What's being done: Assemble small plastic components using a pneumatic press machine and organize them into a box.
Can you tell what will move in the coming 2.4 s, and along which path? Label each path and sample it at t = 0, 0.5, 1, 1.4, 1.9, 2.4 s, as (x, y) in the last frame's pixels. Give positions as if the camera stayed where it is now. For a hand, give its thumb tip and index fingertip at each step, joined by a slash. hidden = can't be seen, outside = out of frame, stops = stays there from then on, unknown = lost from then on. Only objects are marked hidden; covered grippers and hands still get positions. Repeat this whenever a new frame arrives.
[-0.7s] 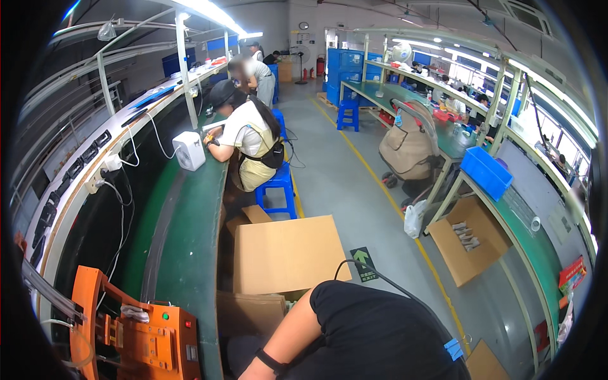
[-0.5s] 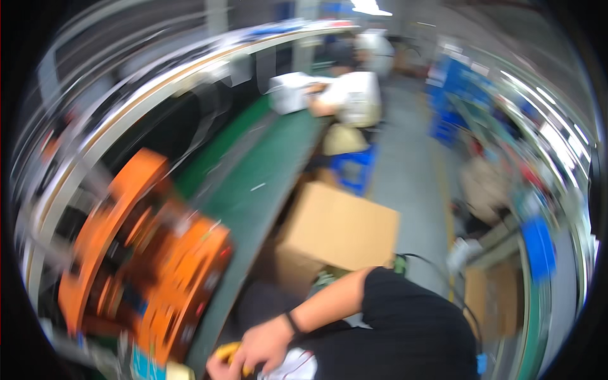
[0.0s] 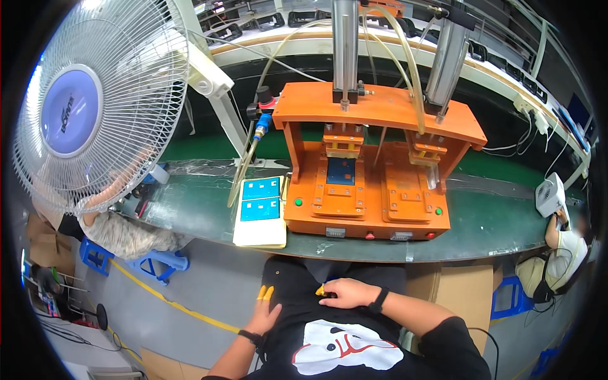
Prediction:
stack of blue and black plastic housings: (475, 50) (475, 50) (475, 50) (475, 50) (455, 46) (473, 32)
left hand: (280, 309)/(272, 292) (262, 319)/(262, 314) (247, 332)/(247, 329) (245, 265)/(246, 263) (247, 227)/(245, 224) (252, 213)/(250, 211)
right hand: (323, 304)/(329, 297) (279, 296)/(270, 282) (271, 307)/(266, 298) (510, 65)/(504, 61) (471, 56)/(478, 63) (487, 43)/(491, 40)

